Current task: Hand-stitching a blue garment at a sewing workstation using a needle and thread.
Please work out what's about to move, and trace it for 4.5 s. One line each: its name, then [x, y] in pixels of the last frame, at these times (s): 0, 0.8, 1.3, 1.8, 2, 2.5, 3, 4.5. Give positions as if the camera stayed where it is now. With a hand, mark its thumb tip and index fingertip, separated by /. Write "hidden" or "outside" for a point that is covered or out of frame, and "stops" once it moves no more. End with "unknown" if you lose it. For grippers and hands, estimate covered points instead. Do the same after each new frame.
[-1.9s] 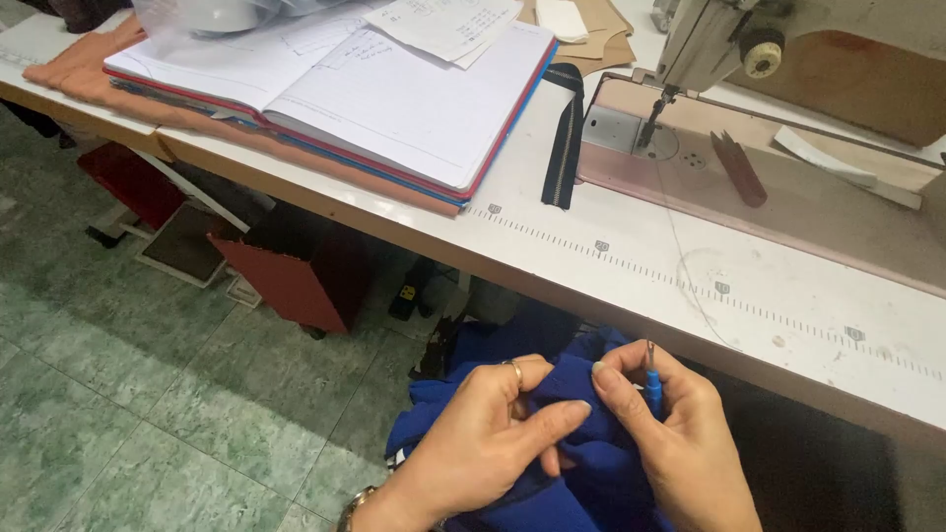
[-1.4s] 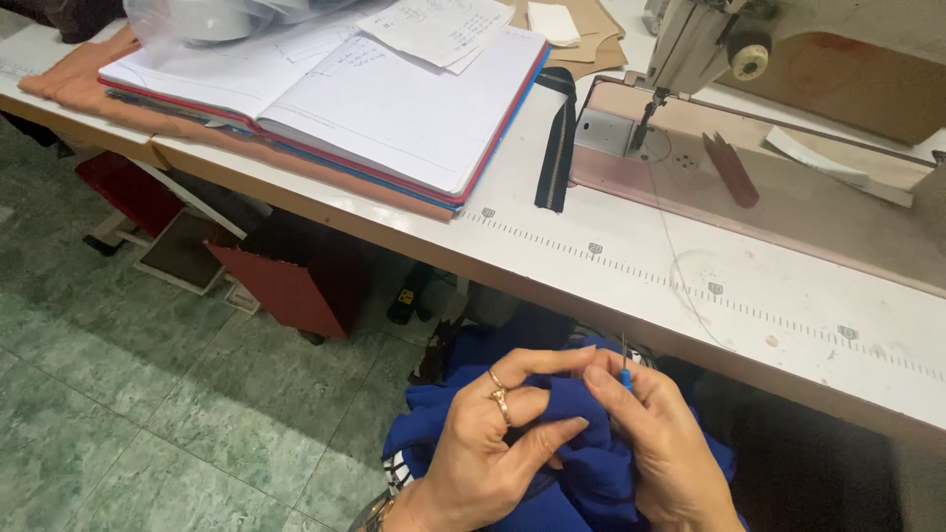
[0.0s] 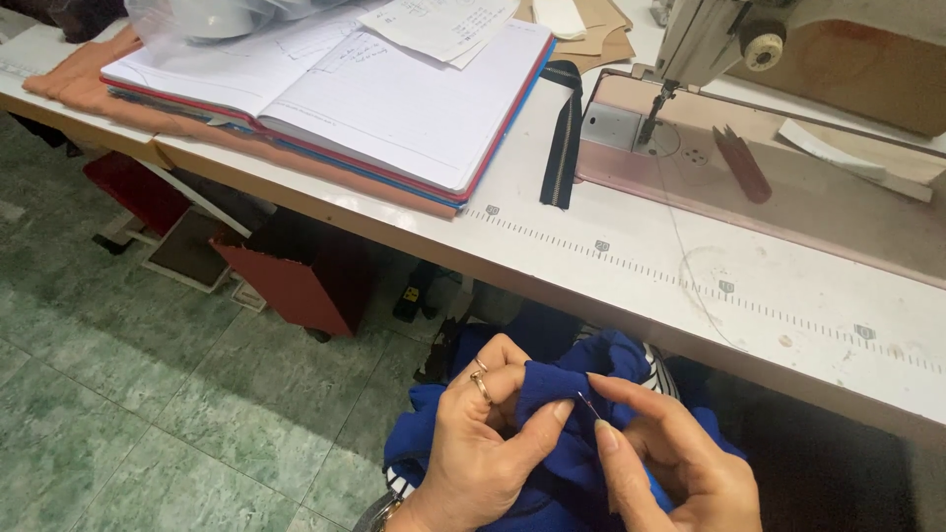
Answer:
seam ripper with blue handle: [606, 426] [613, 411] [592, 415] [593, 416] [592, 415] [586, 412] [596, 416] [596, 416]
right hand: [597, 431]/[588, 384] [619, 414]/[592, 391] [600, 427]/[590, 385] [596, 425]/[589, 387] [596, 425]/[586, 385] [596, 418]/[584, 379] [607, 426]/[594, 390] [607, 424]/[597, 383]

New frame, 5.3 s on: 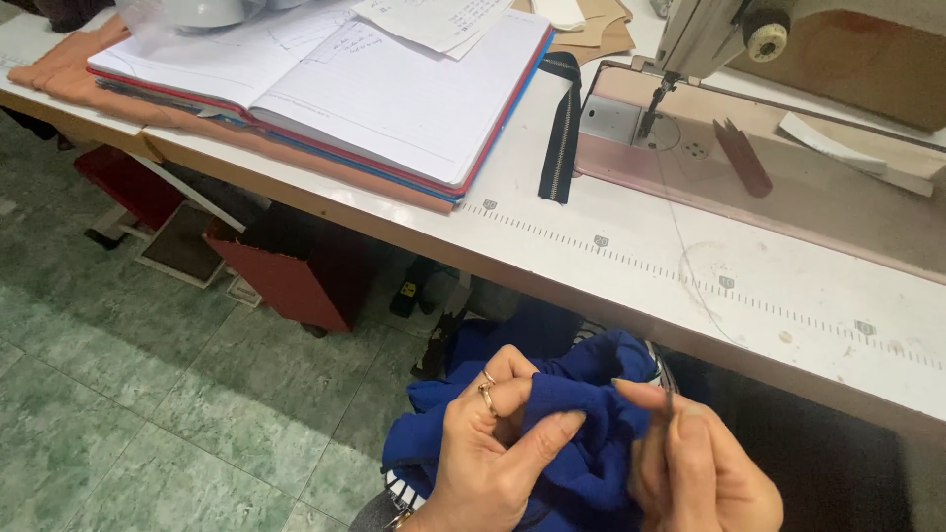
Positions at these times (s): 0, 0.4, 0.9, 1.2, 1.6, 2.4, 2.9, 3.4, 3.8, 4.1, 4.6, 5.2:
seam ripper with blue handle: [670, 405] [605, 422] [604, 423] [604, 422] [610, 417] [600, 416] [601, 415] [600, 413] [596, 412] [639, 406] [611, 426] [608, 425]
left hand: [580, 412]/[572, 422] [572, 405]/[575, 402] [574, 406]/[559, 427] [572, 408]/[566, 426] [568, 407]/[568, 411] [572, 405]/[554, 429] [574, 408]/[571, 419] [578, 409]/[565, 429] [577, 412]/[579, 417] stops
right hand: [684, 410]/[624, 388] [610, 433]/[598, 392] [607, 438]/[596, 395] [609, 436]/[593, 394] [623, 421]/[594, 391] [604, 426]/[593, 385] [615, 419]/[596, 383] [610, 417]/[599, 383] [604, 413]/[597, 377] [645, 403]/[608, 382] [614, 441]/[604, 394] [614, 437]/[601, 398]

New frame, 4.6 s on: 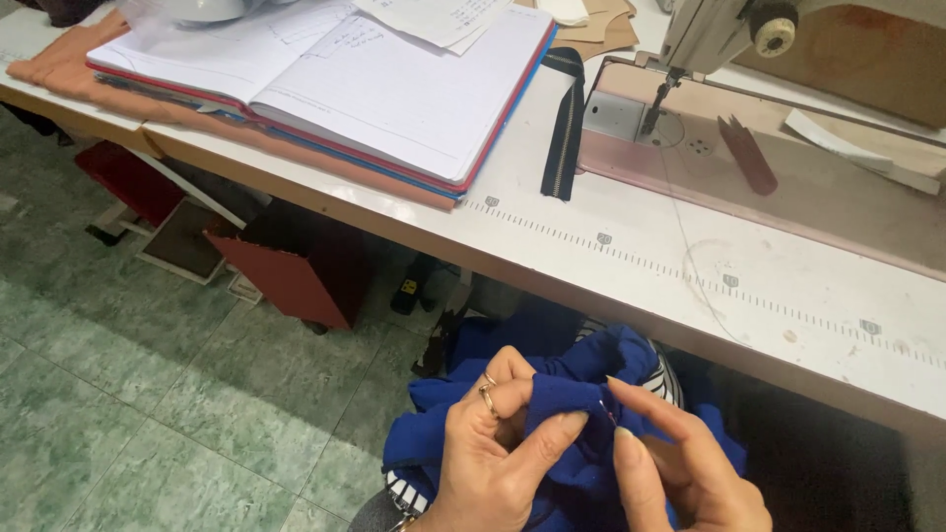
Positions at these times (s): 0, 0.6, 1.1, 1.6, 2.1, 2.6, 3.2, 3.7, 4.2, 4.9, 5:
seam ripper with blue handle: [615, 426] [612, 424] [653, 444] [692, 442] [607, 425] [606, 424] [602, 423] [665, 443] [638, 435] [684, 417] [654, 419]
left hand: [580, 412]/[583, 414] [579, 414]/[582, 411] [578, 417]/[576, 427] [578, 408]/[572, 422] [580, 409]/[576, 421] [581, 411]/[579, 416] [578, 411]/[584, 410] [586, 417]/[589, 414] [577, 417]/[565, 431] [584, 413]/[571, 431] [586, 414]/[575, 431]
right hand: [618, 441]/[608, 393] [618, 437]/[605, 397] [598, 424]/[614, 416] [646, 421]/[650, 439] [612, 439]/[600, 399] [610, 438]/[600, 401] [606, 436]/[596, 400] [619, 422]/[626, 404] [604, 410]/[612, 418] [644, 402]/[639, 398] [613, 412]/[621, 401]

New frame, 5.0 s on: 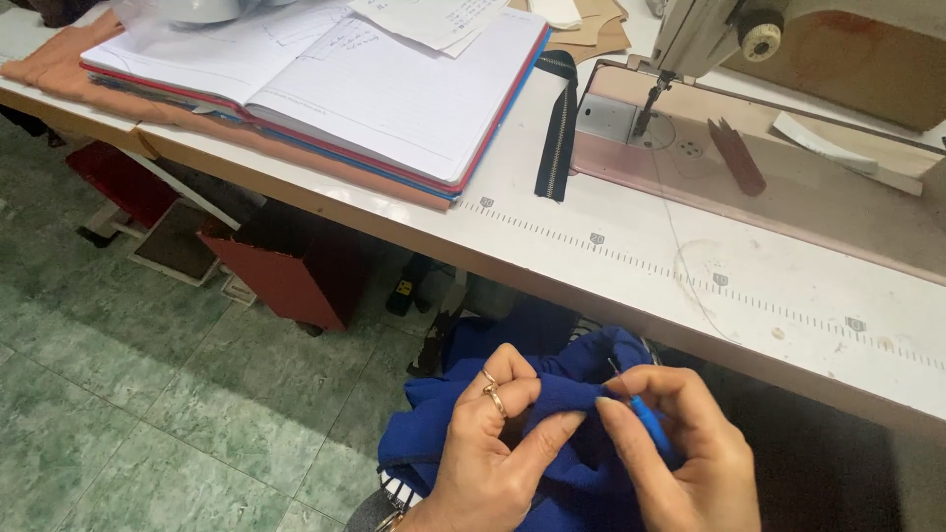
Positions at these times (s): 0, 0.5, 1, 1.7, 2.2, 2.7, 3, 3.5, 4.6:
seam ripper with blue handle: [646, 415] [708, 400] [649, 426] [647, 416] [703, 409] [640, 410] [607, 421] [603, 418] hidden
left hand: [580, 410]/[569, 427] [577, 409]/[574, 420] [579, 411]/[556, 435] [578, 412]/[544, 435] [568, 403]/[547, 429] [565, 401]/[541, 425] [566, 401]/[541, 429] [569, 405]/[559, 421] [569, 407]/[533, 437]
right hand: [606, 409]/[614, 398] [676, 390]/[677, 396] [596, 408]/[596, 412] [601, 406]/[612, 421] [665, 386]/[675, 408] [643, 418]/[614, 385] [607, 433]/[595, 385] [604, 433]/[595, 392] [623, 403]/[605, 401]

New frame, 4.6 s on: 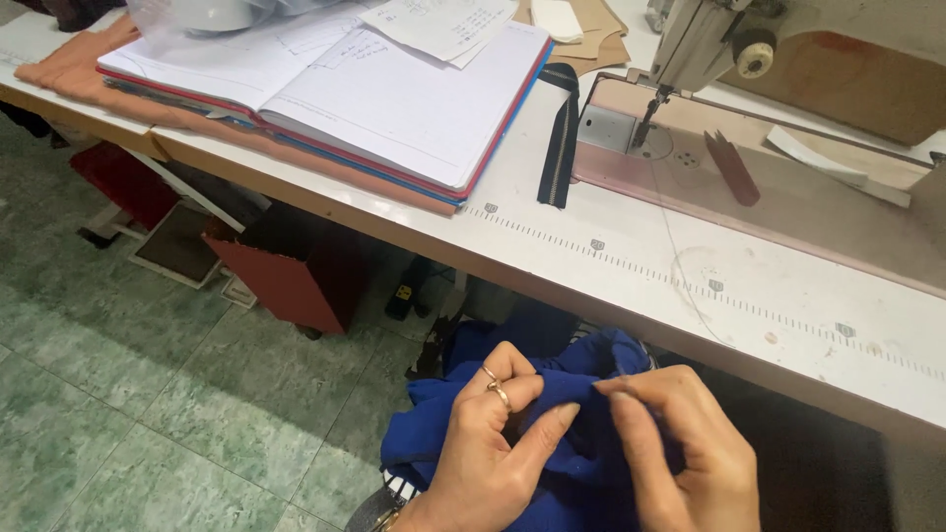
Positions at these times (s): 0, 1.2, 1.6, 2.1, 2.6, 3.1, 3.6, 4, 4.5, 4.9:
blue garment with striped panels: [576, 439] [559, 435] [583, 445] [555, 452] [559, 455] [558, 462] [559, 464] [562, 457] [561, 467] [559, 459]
seam ripper with blue handle: hidden [611, 439] [696, 359] [623, 423] [623, 425] [640, 436] [627, 444] [662, 443] [627, 441] [649, 442]
left hand: [571, 404]/[536, 433] [528, 397]/[536, 418] [558, 394]/[551, 404] [550, 392]/[537, 442] [559, 407]/[563, 411] [555, 407]/[566, 412] [560, 415]/[570, 416] [543, 395]/[544, 394] [559, 428]/[557, 421] [558, 406]/[555, 400]
right hand: [623, 399]/[606, 398] [582, 472]/[585, 423] [646, 335]/[659, 302] [573, 411]/[582, 391] [584, 410]/[578, 406] [586, 430]/[591, 412] [590, 422]/[587, 417] [615, 426]/[615, 431] [587, 436]/[598, 444] [598, 437]/[613, 450]

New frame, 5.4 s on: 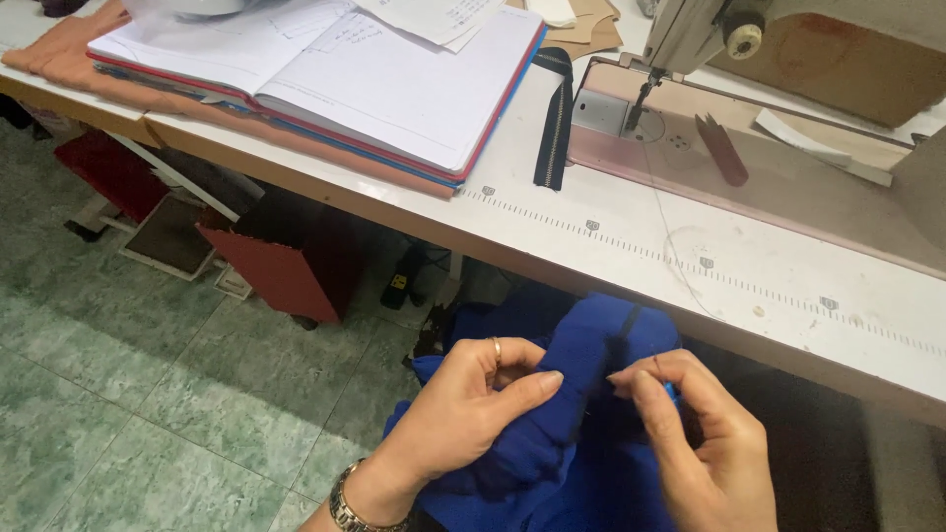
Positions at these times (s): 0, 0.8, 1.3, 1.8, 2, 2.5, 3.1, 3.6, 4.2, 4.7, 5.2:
blue garment with striped panels: [562, 421] [560, 421] [560, 420] [562, 425] [562, 430] [566, 429] [574, 434] [587, 471] [578, 440] [566, 438] [568, 437]
seam ripper with blue handle: [668, 390] [650, 413] [681, 403] [648, 410] [637, 413] [638, 414] [691, 396] [643, 382] [835, 398] [900, 425] [868, 411]
left hand: [562, 376]/[533, 404] [561, 369]/[524, 395] [558, 363]/[512, 389] [543, 396]/[567, 399] [566, 398]/[562, 398] [554, 377]/[549, 381] [559, 369]/[565, 359] [585, 440]/[539, 444] [434, 384]/[424, 404] [371, 339]/[341, 373] [394, 344]/[381, 377]
right hand: [641, 378]/[617, 399] [603, 404]/[613, 412] [645, 383]/[649, 405] [593, 396]/[598, 392] [592, 401]/[594, 399] [604, 408]/[610, 419] [659, 375]/[632, 413] [586, 448]/[563, 405] [768, 436]/[797, 446] [814, 435]/[850, 463] [792, 418]/[806, 447]

